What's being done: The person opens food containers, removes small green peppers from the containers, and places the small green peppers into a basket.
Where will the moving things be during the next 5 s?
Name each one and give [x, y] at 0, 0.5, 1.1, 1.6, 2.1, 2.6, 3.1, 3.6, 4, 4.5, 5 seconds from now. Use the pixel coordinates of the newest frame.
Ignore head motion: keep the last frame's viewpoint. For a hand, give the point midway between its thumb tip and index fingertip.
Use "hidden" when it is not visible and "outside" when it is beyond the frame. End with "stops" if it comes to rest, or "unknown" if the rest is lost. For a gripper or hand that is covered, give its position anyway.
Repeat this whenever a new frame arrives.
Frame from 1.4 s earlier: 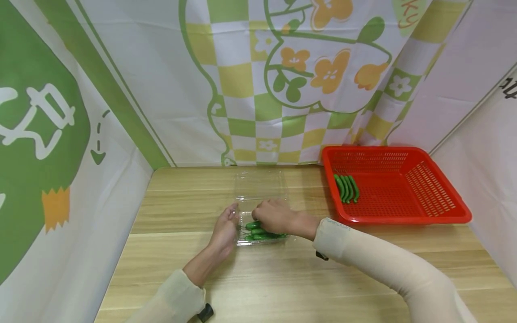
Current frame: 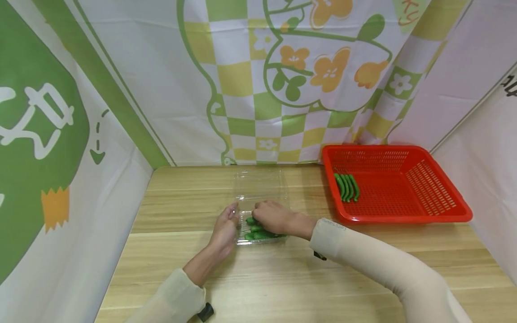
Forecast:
small green pepper: [253, 221] [255, 215] [255, 207] [257, 204] [259, 199] [267, 190] [279, 180] [295, 164] [313, 153] [329, 144] [346, 148]
right hand: [252, 219] [255, 218] [254, 212] [255, 212] [260, 205] [267, 196] [276, 184] [291, 170] [308, 159] [322, 151] [337, 148]

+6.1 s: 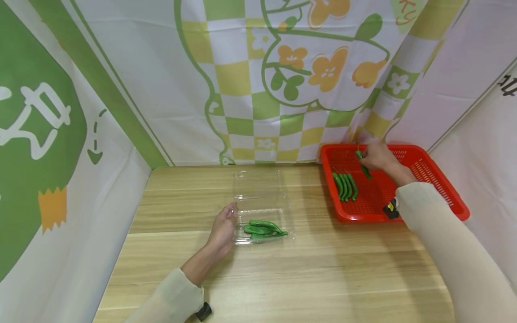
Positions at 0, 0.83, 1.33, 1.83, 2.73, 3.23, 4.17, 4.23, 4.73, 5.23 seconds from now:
small green pepper: [364, 165] [365, 174] [364, 177] [364, 180] [355, 185] stops

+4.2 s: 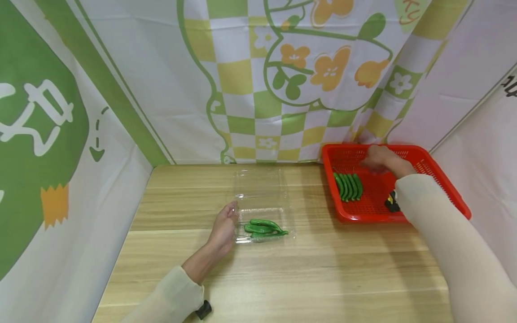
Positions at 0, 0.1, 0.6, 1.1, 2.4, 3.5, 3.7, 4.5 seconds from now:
right hand: [355, 167] [353, 166] [339, 163] [322, 163] [272, 201] [260, 218] [261, 220] [256, 221]

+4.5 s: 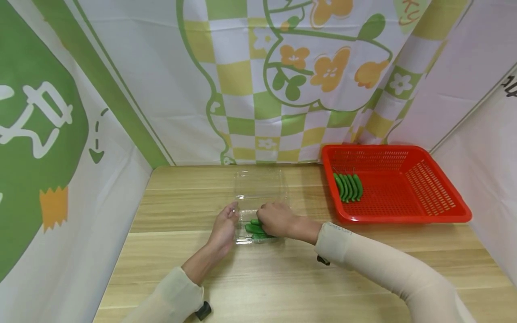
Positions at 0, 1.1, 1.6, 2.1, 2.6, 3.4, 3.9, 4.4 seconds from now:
small green pepper: [258, 223] [260, 213] [260, 210] [262, 203] [271, 192] [293, 174] [312, 161] [328, 153]
right hand: [256, 222] [259, 217] [259, 212] [260, 206] [267, 196] [287, 177] [304, 163] [319, 155]

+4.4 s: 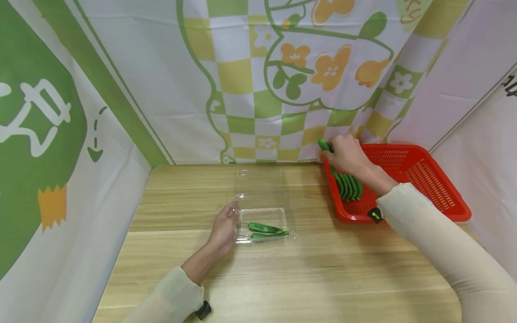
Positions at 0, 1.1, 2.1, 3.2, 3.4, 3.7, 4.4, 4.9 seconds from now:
small green pepper: [329, 153] [357, 156] [370, 167] [368, 174] [367, 176] [366, 177] [367, 181] [364, 185]
right hand: [320, 155] [348, 152] [361, 163] unknown

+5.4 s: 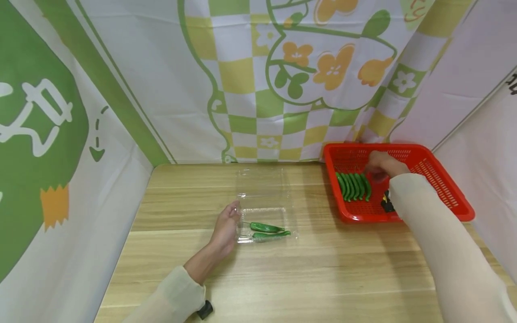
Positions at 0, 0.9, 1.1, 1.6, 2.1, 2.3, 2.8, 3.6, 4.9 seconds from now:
right hand: [356, 172] [348, 165] [345, 162] [326, 162] [307, 170] [297, 174] [280, 196] [266, 216] [258, 224]

